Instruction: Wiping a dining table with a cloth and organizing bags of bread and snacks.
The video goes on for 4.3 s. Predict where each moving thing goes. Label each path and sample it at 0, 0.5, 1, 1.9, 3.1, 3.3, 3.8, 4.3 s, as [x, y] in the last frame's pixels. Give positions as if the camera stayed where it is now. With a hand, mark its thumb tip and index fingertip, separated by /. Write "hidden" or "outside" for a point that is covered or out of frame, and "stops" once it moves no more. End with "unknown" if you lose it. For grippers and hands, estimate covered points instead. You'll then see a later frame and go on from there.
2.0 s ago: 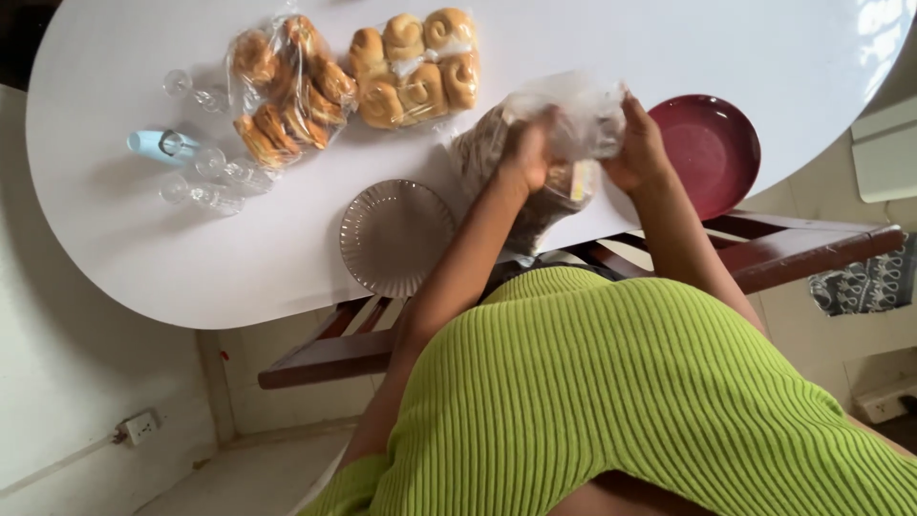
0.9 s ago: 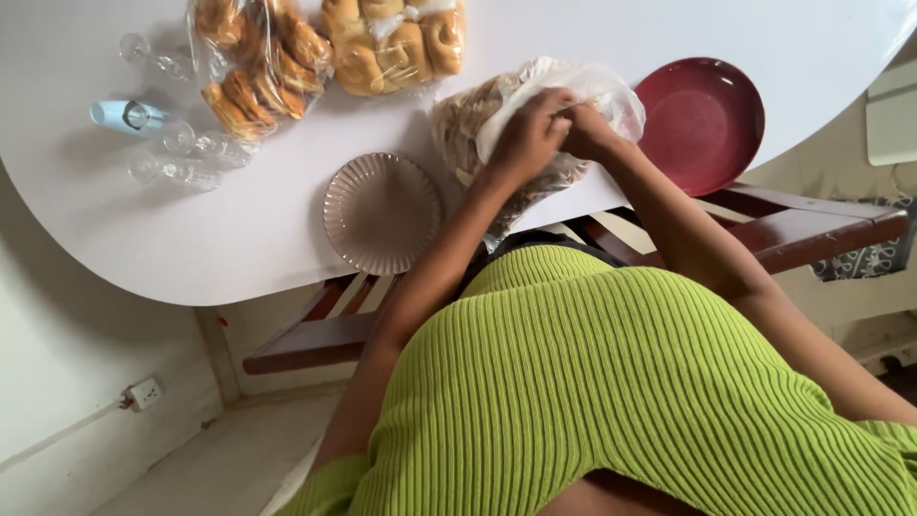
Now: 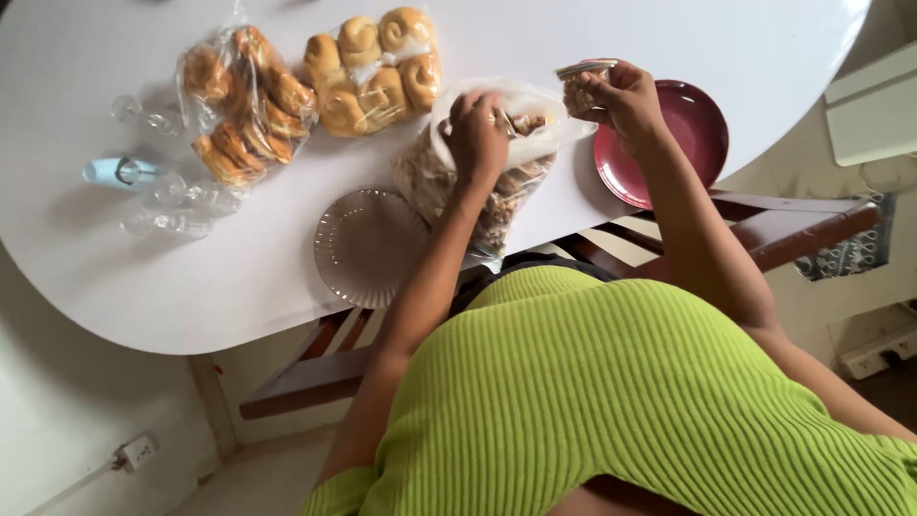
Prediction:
small peanut packet: [583, 89] [599, 114] [589, 129] [641, 233] [763, 90] [704, 95] [706, 8] [682, 54]
left hand: [505, 122]/[495, 95] [578, 93]/[578, 103] [582, 118]/[579, 119] [625, 221]/[625, 216] [756, 71]/[751, 68] [694, 77]/[704, 77] [695, 6]/[696, 4] [668, 53]/[678, 43]
right hand: [583, 76]/[581, 68] [601, 120]/[602, 108] [608, 118]/[603, 114] [654, 224]/[645, 220] outside outside outside outside

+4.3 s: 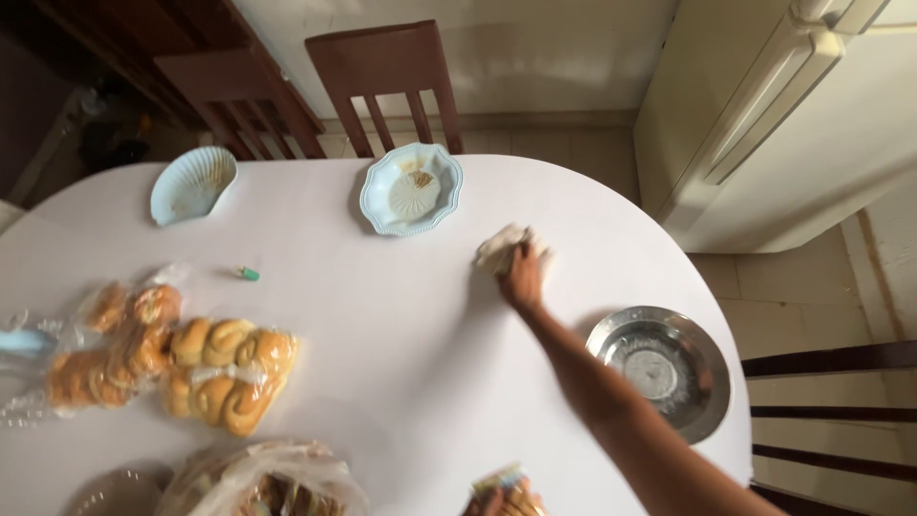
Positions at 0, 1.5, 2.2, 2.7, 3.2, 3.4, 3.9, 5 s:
small peanut packet: [510, 494] outside outside outside outside outside outside hidden
off-white cloth: [509, 251] outside outside outside outside outside outside outside
left hand: [495, 485]/[514, 476] outside outside outside outside outside outside outside
right hand: [501, 272]/[510, 245] outside outside outside outside outside outside outside

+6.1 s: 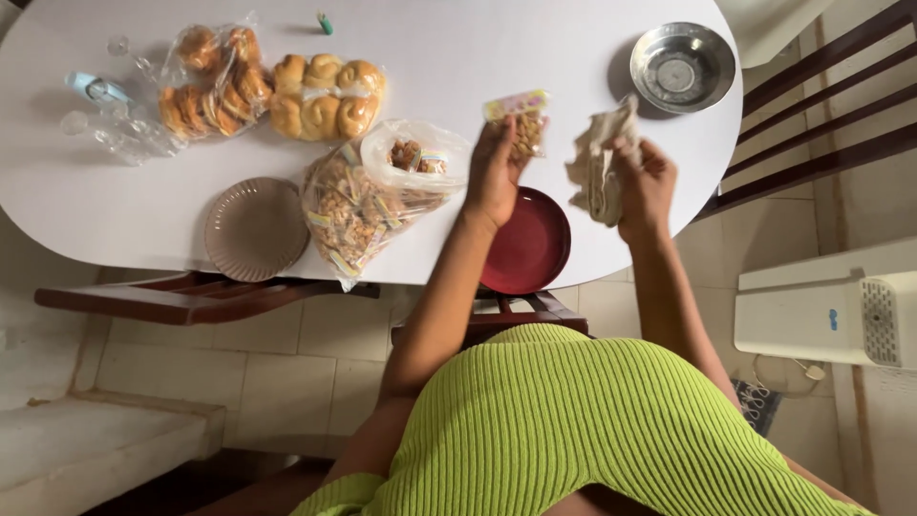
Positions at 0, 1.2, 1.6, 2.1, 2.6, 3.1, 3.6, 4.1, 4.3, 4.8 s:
small peanut packet: [521, 123] [536, 234] [530, 244] [521, 249] stops
small peanut packet: hidden hidden hidden hidden hidden [423, 169] [401, 160] [483, 198] [518, 215] [509, 178]
off-white cloth: [602, 162] [672, 260] [708, 307] [626, 242] [506, 234] [535, 263] [516, 184] [504, 197] [548, 197] [527, 180]
left hand: [512, 124]/[524, 110] [536, 231]/[530, 225] [524, 249]/[538, 220] [492, 208]/[496, 193] [415, 159]/[423, 156] [437, 177]/[425, 161] [392, 155]/[375, 125] [509, 194]/[527, 183] [532, 235]/[539, 193] [519, 208]/[529, 160]
right hand: [611, 147]/[603, 142] [688, 259]/[677, 231] [724, 297]/[723, 273] [618, 226]/[618, 214] [507, 223]/[507, 207] [547, 244]/[554, 233] [535, 171]/[543, 148] [517, 180]/[514, 159] [557, 164]/[550, 165] [524, 170]/[526, 144]

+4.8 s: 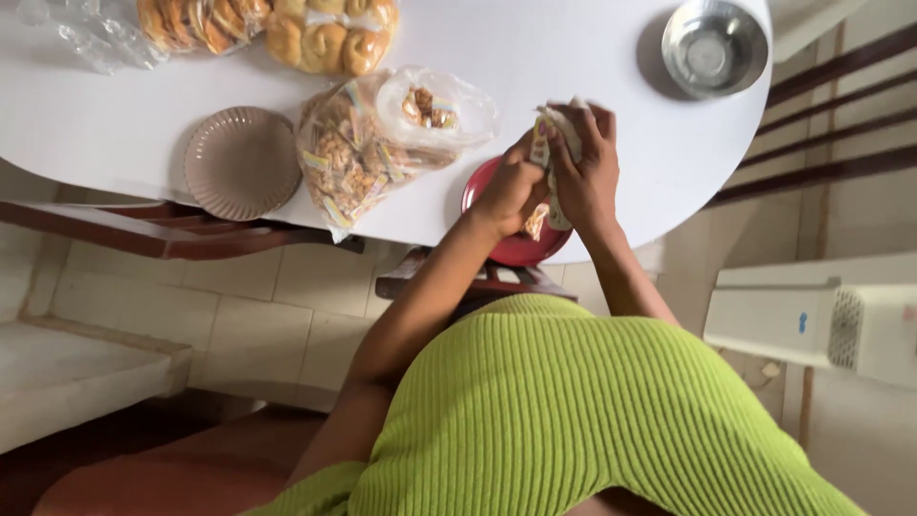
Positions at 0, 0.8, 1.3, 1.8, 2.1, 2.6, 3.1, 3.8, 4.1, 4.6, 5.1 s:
small peanut packet: [540, 146] [533, 127] [520, 128] [504, 130] [558, 131] [516, 136] [505, 119] [490, 123] [484, 124] [488, 170] [490, 191]
off-white cloth: [562, 151] [545, 147] [536, 137] [591, 181] [552, 175] [574, 184] [529, 143] [539, 107] [533, 170] [560, 136] [654, 264]
left hand: [547, 180]/[564, 130] [513, 142]/[541, 134] [513, 142]/[538, 134] [491, 122]/[510, 91] [522, 129]/[553, 111] [526, 148]/[529, 115] [488, 112]/[532, 110] [510, 120]/[539, 112] [448, 102]/[487, 78] [540, 133]/[569, 131] [498, 163]/[509, 179]
right hand: [560, 138]/[567, 110] [544, 167]/[541, 138] [545, 150]/[539, 126] [607, 151]/[604, 138] [565, 146]/[570, 114] [573, 151]/[581, 143] [526, 172]/[510, 136] [532, 154]/[525, 107] [548, 188]/[531, 171] [577, 153]/[574, 115] [676, 248]/[667, 247]

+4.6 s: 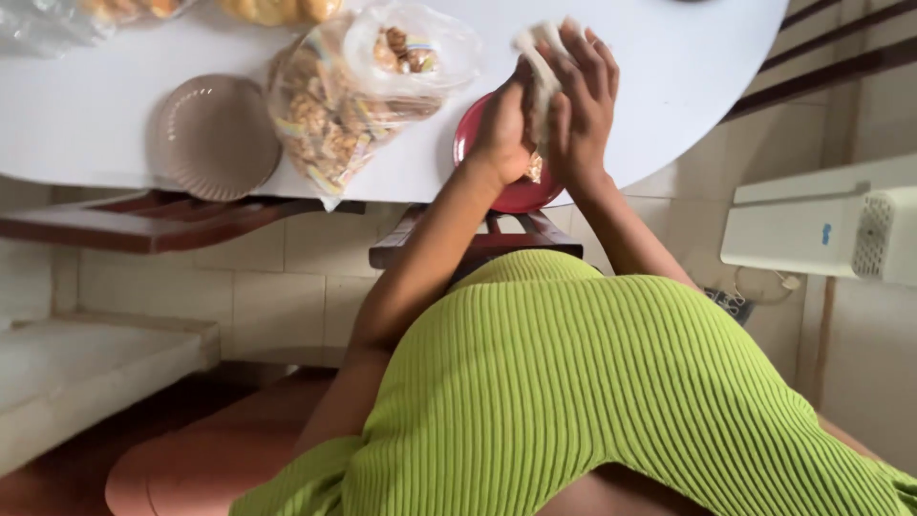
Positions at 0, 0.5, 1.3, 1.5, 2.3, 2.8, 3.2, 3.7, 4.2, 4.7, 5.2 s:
small peanut packet: [534, 168] [534, 168] [534, 168] [532, 169] [506, 195] [504, 176] [522, 153] [527, 142] [526, 131] stops
small peanut packet: [473, 117] [481, 138] [479, 136] [485, 143] hidden hidden hidden [481, 137] [483, 132] [493, 124] [482, 127]
off-white cloth: [542, 75] [661, 200] [636, 167] [613, 180] [514, 86] [661, 101] [612, 190] [551, 192] [533, 181] [534, 172] [581, 167]
left hand: [522, 70]/[555, 63] [487, 105]/[501, 121] [528, 163]/[530, 124] [528, 169]/[524, 137] [496, 189]/[509, 168] [499, 184]/[499, 155] [516, 164]/[507, 123] [489, 146]/[472, 105] [479, 151]/[491, 126] [478, 124]/[501, 101] [426, 59]/[422, 54]
right hand: [563, 92]/[556, 46] [685, 180]/[675, 179] [659, 144]/[652, 146] [612, 149]/[622, 157] [518, 106]/[509, 103] [662, 105]/[663, 94] [607, 153]/[608, 165] [531, 165]/[522, 135] [542, 162]/[520, 131] [544, 152]/[539, 131] [591, 131]/[589, 130]

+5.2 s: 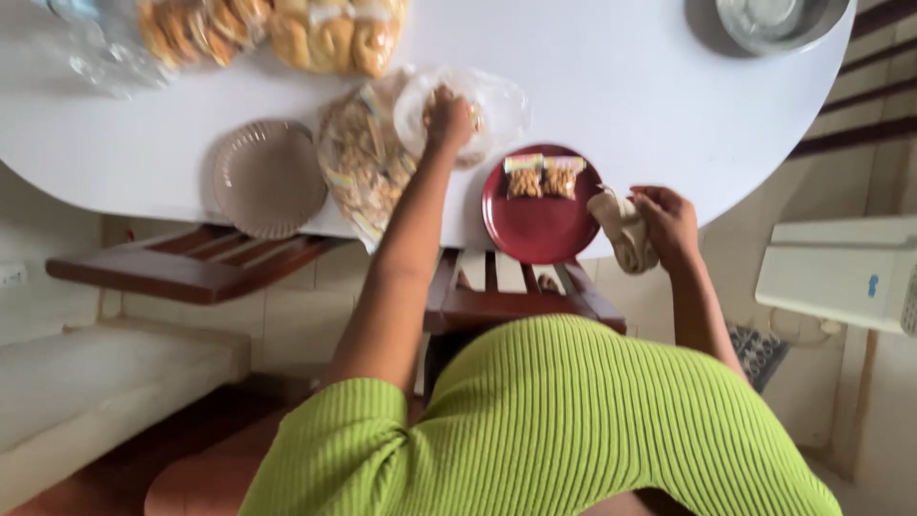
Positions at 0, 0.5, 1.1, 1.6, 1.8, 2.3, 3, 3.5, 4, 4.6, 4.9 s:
small peanut packet: hidden hidden [509, 104] [545, 149] [544, 148] [541, 178] [546, 141] [592, 153] [559, 152] [554, 161] [551, 165]
off-white cloth: [623, 229] [622, 243] [611, 169] [533, 193] [595, 192] [557, 156] [547, 179] [590, 187] [602, 201] [544, 146] [593, 139]
left hand: [469, 106]/[465, 101] [481, 110]/[472, 106] [489, 98]/[512, 81] [507, 141]/[554, 119] [524, 128]/[549, 110] [530, 145]/[547, 125] [499, 132]/[561, 119] [519, 143]/[592, 128] [551, 145]/[567, 113] [528, 139]/[559, 123] [517, 139]/[558, 122]
right hand: [636, 197]/[633, 193] [640, 209]/[632, 202] [627, 162]/[619, 143] [560, 205]/[537, 177] [605, 193]/[600, 155] [575, 176]/[566, 148] [554, 210]/[540, 180] [577, 176]/[591, 159] [608, 178]/[621, 168] [535, 183]/[516, 151] [578, 172]/[568, 143]

